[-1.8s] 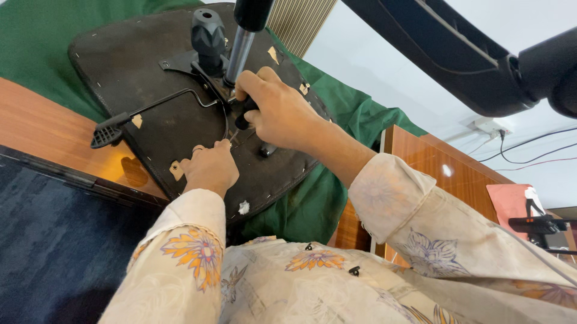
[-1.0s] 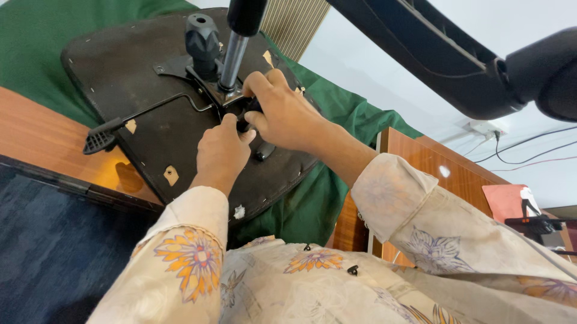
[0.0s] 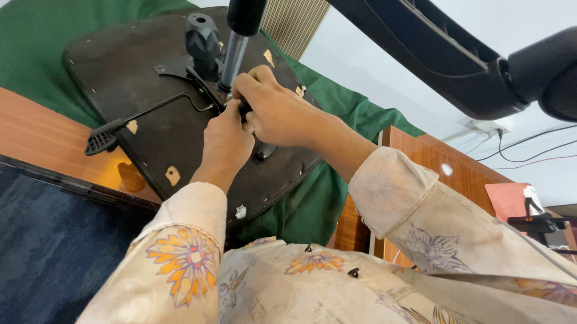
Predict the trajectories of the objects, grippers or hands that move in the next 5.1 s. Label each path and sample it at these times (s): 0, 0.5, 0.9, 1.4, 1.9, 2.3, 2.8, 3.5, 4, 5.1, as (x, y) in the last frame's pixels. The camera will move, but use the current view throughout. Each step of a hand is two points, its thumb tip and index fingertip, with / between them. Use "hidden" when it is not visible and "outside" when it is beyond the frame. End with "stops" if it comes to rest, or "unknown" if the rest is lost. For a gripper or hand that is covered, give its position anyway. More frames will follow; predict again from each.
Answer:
left hand: (253, 117)/(243, 108) (250, 119)/(245, 116) (255, 123)/(245, 118) (255, 125)/(247, 118) (254, 126)/(249, 118) (256, 126)/(246, 119) (240, 152)/(235, 133) (236, 155)/(234, 140) stops
right hand: (252, 121)/(240, 98) (237, 112)/(243, 90) (249, 117)/(245, 97) (252, 121)/(242, 95) (239, 112)/(245, 91) (255, 122)/(245, 99) (247, 113)/(257, 92) (242, 118)/(246, 94) (248, 119)/(256, 95) (246, 124)/(245, 101)

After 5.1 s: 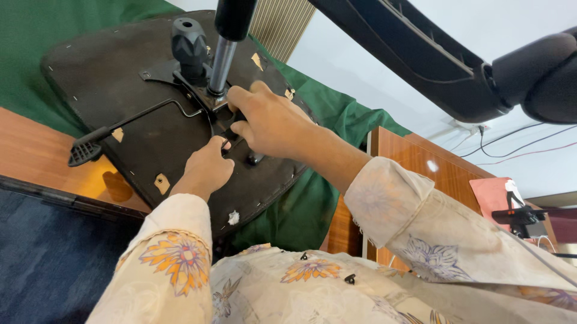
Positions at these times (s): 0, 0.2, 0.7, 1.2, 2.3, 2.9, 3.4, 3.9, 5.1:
right hand: (237, 132)/(236, 109) (248, 133)/(235, 110) (238, 131)/(237, 107) (246, 133)/(232, 108) (228, 129)/(230, 113) (240, 133)/(230, 111) (238, 131)/(229, 110) (242, 135)/(230, 113) (244, 130)/(225, 102)

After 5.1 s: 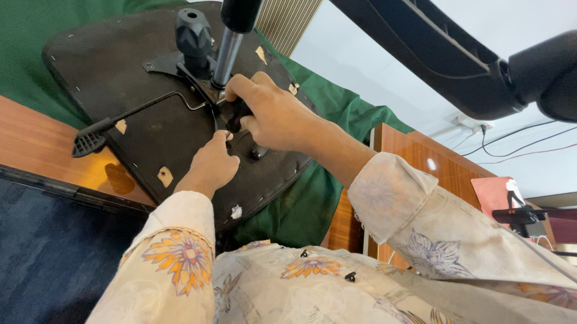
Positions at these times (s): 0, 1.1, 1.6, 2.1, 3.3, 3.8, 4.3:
right hand: (248, 124)/(230, 95) (243, 121)/(248, 97) (247, 125)/(234, 100) (242, 123)/(239, 99) stops

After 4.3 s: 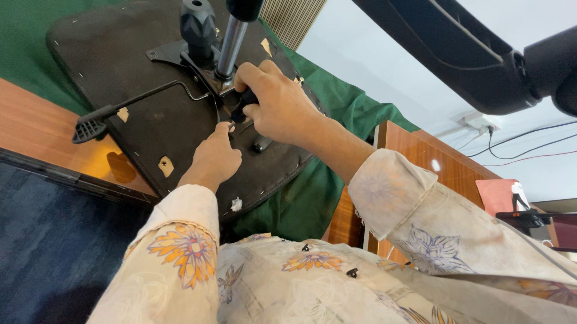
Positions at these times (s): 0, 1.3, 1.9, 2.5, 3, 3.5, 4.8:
left hand: (235, 154)/(226, 125) (234, 155)/(226, 126) (233, 154)/(225, 127) (230, 158)/(224, 126) (225, 156)/(223, 126) stops
right hand: (248, 112)/(242, 87) (247, 111)/(242, 88) (241, 105)/(246, 84) (236, 109)/(239, 89) (237, 108)/(240, 87) (241, 104)/(248, 82) (235, 104)/(240, 83)

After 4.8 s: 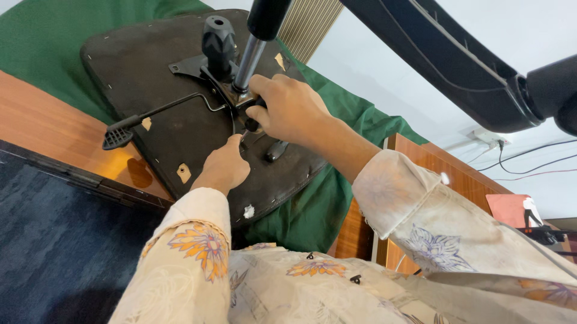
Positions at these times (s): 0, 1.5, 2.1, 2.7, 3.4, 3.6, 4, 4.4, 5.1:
right hand: (251, 113)/(256, 94) (270, 120)/(260, 96) (271, 121)/(259, 98) (256, 121)/(252, 98) (267, 120)/(262, 95) (262, 118)/(260, 96) (259, 121)/(264, 98) (270, 125)/(269, 97) (256, 121)/(268, 105)

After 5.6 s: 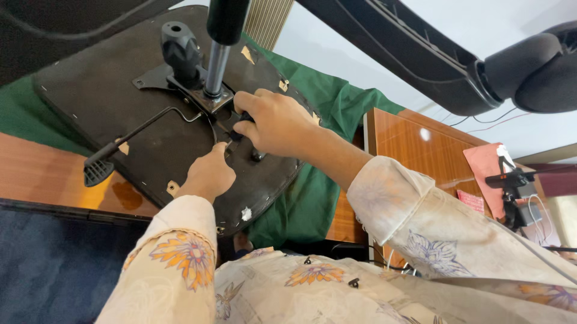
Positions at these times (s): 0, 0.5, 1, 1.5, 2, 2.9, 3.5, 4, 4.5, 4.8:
screwdriver with dark handle: (240, 130) (245, 130) (245, 129) (239, 132) (239, 129) (243, 128) (244, 128) (245, 132) (248, 132) (252, 129)
right hand: (238, 129)/(243, 112) (247, 128)/(250, 113) (255, 134)/(243, 113) (238, 128)/(244, 111) (244, 133)/(240, 115) (251, 130)/(245, 108) (257, 130)/(246, 107) (251, 131)/(251, 111) (251, 128)/(258, 111) (265, 133)/(255, 112)

